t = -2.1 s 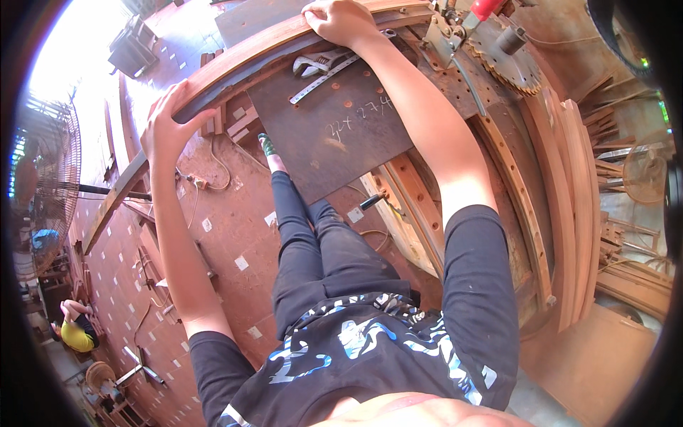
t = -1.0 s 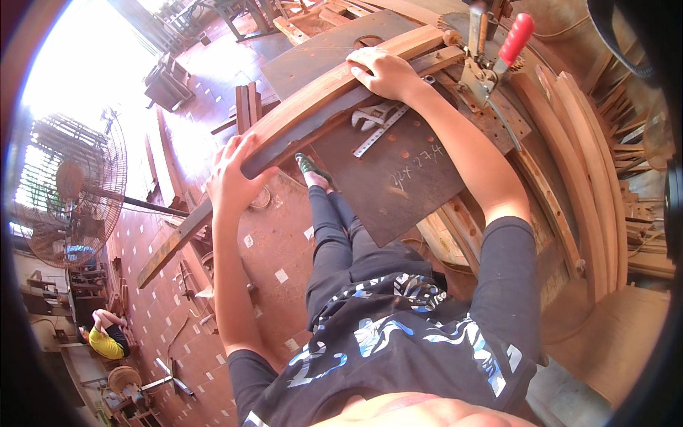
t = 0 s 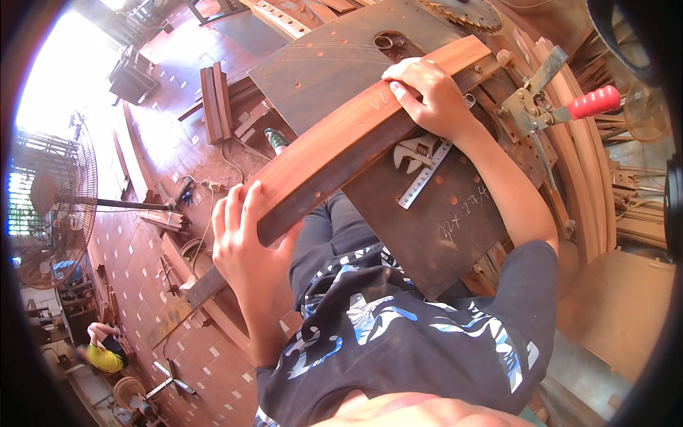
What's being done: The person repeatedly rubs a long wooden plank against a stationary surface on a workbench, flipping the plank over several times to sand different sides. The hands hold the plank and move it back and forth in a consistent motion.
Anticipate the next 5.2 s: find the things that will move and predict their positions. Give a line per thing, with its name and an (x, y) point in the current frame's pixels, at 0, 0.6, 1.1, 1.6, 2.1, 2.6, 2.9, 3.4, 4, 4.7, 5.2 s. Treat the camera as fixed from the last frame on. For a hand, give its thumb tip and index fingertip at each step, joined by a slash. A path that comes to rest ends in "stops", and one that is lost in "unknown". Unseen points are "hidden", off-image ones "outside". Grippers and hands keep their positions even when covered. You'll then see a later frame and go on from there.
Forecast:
long curved wooden plank: (347, 126) (360, 118) (363, 110) (359, 106) (356, 102) (348, 98) (347, 94) (348, 89) (357, 93) (357, 106) (354, 123)
sliding metal table with fence and clamp: (432, 208) (432, 204) (433, 204) (430, 201) (423, 195) (419, 184) (413, 181) (402, 175) (412, 183) (433, 196) (432, 196)
left hand: (292, 225)/(257, 186) (316, 212)/(276, 173) (322, 194)/(269, 166) (298, 176)/(250, 168) (282, 168)/(242, 168) (276, 161)/(238, 161) (270, 158)/(228, 160) (265, 159)/(228, 154) (261, 168)/(234, 158) (274, 172)/(247, 168) (305, 187)/(264, 168)
right hand: (395, 84)/(391, 78) (407, 80)/(401, 70) (402, 76)/(398, 70) (396, 73)/(392, 63) (392, 66)/(390, 50) (392, 59)/(388, 38) (393, 56)/(391, 41) (392, 48)/(397, 47) (402, 58)/(400, 50) (409, 63)/(409, 57) (427, 64)/(428, 61)

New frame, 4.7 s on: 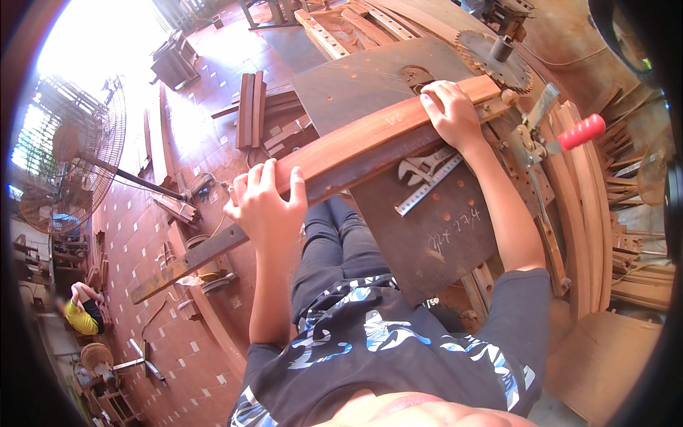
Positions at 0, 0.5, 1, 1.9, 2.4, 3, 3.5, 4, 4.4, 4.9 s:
long curved wooden plank: (374, 128) (369, 142) (376, 137) (374, 133) (374, 131) (372, 117) (367, 110) (370, 112) (367, 121) (372, 129)
sliding metal table with fence and clamp: (429, 217) (427, 214) (424, 219) (423, 224) (422, 222) (419, 208) (406, 194) (408, 194) (416, 207) (424, 219)
left hand: (293, 171)/(270, 163) (317, 189)/(285, 166) (320, 201)/(283, 169) (297, 170)/(263, 167) (285, 168)/(257, 171) (289, 154)/(253, 160) (288, 152)/(250, 157) (287, 149)/(251, 155) (282, 163)/(262, 158) (303, 174)/(279, 168)
right hand: (424, 97)/(426, 93) (440, 101)/(441, 98) (441, 103)/(440, 96) (450, 97)/(436, 80) (444, 95)/(433, 76) (438, 87)/(426, 72) (430, 75)/(422, 63) (427, 79)/(426, 76) (418, 89)/(419, 78) (426, 91)/(430, 81)

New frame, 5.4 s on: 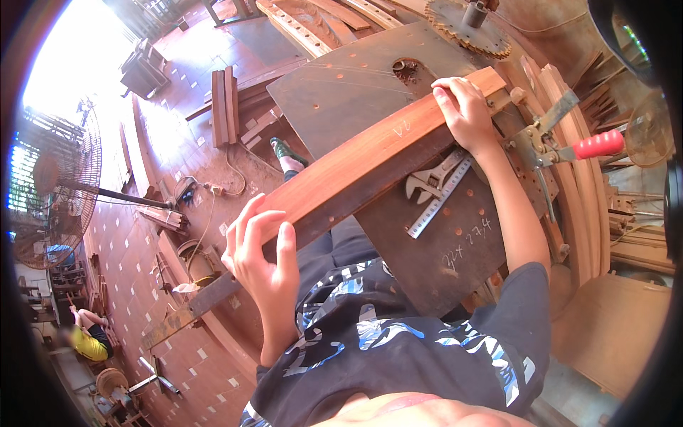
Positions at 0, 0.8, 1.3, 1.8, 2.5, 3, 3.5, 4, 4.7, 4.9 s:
long curved wooden plank: (368, 147) (374, 144) (374, 136) (370, 133) (368, 121) (366, 116) (367, 120) (370, 126) (365, 148) (369, 154)
sliding metal table with fence and clamp: (435, 237) (436, 236) (433, 231) (432, 230) (426, 213) (418, 204) (420, 203) (428, 220) (436, 230) (436, 235)
left hand: (293, 228)/(281, 218) (300, 203)/(269, 184) (290, 190)/(266, 195) (282, 188)/(260, 198) (261, 181)/(251, 188) (258, 175)/(250, 185) (266, 177)/(265, 195) (271, 184)/(268, 200) (290, 203)/(278, 209) (291, 211)/(279, 213)
right hand: (438, 90)/(438, 86) (442, 86)/(440, 82) (438, 83)/(434, 78) (435, 83)/(431, 79) (430, 68)/(427, 66) (429, 68)/(425, 66) (423, 80)/(421, 70) (420, 89)/(419, 78) (434, 91)/(433, 89) (437, 97)/(437, 95)

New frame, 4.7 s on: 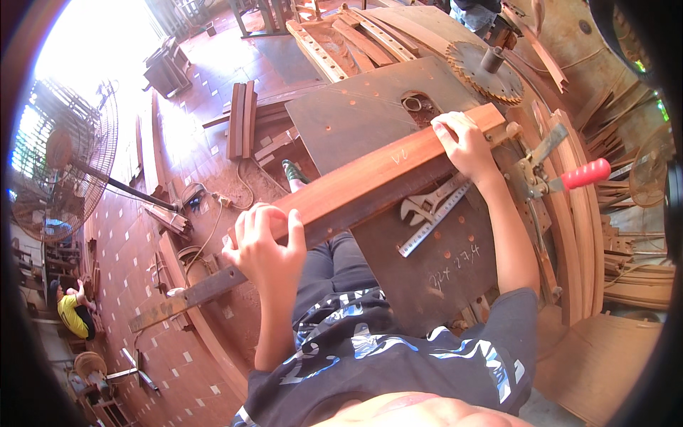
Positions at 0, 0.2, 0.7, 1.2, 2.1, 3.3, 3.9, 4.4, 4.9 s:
long curved wooden plank: (368, 173) (371, 179) (363, 177) (364, 178) (365, 168) (359, 147) (358, 142) (367, 157) (361, 173)
sliding metal table with fence and clamp: (427, 256) (426, 261) (422, 258) (422, 260) (419, 257) (404, 226) (401, 219) (414, 240) (427, 256)
left hand: (292, 216)/(281, 220) (292, 223)/(281, 223) (247, 224)/(232, 215) (249, 234)/(230, 222) (244, 220)/(231, 217) (228, 207)/(215, 197) (231, 198)/(216, 192) (237, 213)/(224, 206) (242, 226)/(235, 213)
right hand: (438, 125)/(438, 123) (440, 131)/(441, 129) (446, 134)/(449, 122) (446, 152)/(451, 132) (423, 155)/(427, 126) (410, 122)/(414, 111) (413, 112)/(415, 109) (409, 125)/(414, 123) (414, 130)/(419, 128)

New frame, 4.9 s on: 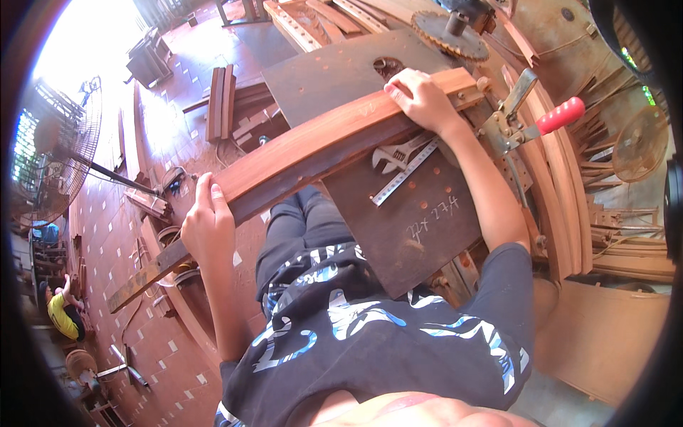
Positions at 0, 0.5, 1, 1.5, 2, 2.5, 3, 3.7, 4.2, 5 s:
long curved wooden plank: (333, 128) (340, 128) (342, 123) (350, 115) (337, 112) (335, 98) (325, 101) (335, 104) (325, 106) (327, 108)
sliding metal table with fence and clamp: (403, 211) (405, 209) (397, 212) (397, 211) (388, 206) (381, 190) (377, 184) (392, 188) (397, 200) (392, 202)
left hand: (213, 187)/(207, 176) (223, 189)/(212, 173) (222, 184)/(213, 178) (208, 181)/(200, 179) (204, 175)/(195, 173) (201, 168)/(189, 161) (199, 166)/(188, 157) (211, 172)/(205, 162) (215, 180)/(206, 168) (214, 180)/(202, 171)
right hand: (387, 88)/(392, 88) (415, 70)/(418, 72) (407, 75)/(413, 84) (396, 82)/(408, 96) (398, 77)/(404, 82) (400, 64)/(399, 61) (401, 66)/(400, 65) (401, 74)/(400, 62) (391, 78)/(392, 59) (385, 64)/(387, 58)

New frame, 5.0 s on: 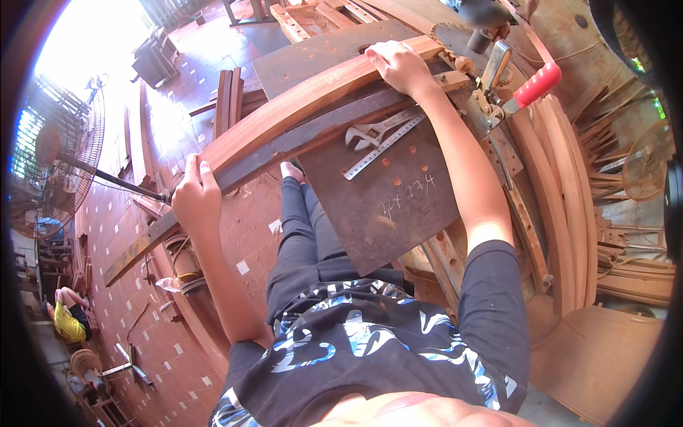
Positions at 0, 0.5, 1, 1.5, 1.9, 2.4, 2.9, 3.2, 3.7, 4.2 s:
long curved wooden plank: (309, 96) (312, 99) (306, 110) (310, 117) (306, 123) (304, 119) (312, 106) (309, 104) (307, 97) (302, 93)
sliding metal table with fence and clamp: (376, 187) (378, 190) (381, 191) (383, 187) (379, 185) (379, 185) (378, 184) (377, 182) (370, 173) (364, 166)
left hand: (203, 163)/(193, 156) (209, 161)/(193, 160) (216, 170)/(198, 166) (220, 171)/(203, 166) (224, 174)/(204, 167) (221, 171)/(196, 152) (214, 158)/(189, 150) (207, 158)/(189, 152) (202, 152)/(187, 148) (201, 148)/(181, 145)
right hand: (366, 53)/(371, 49) (373, 60)/(376, 57) (375, 68)/(380, 60) (382, 58)/(396, 70) (378, 71)/(383, 75) (378, 68)/(380, 68) (378, 61)/(378, 59) (376, 58)/(377, 56) (378, 46)/(379, 50) (375, 48)/(377, 46)

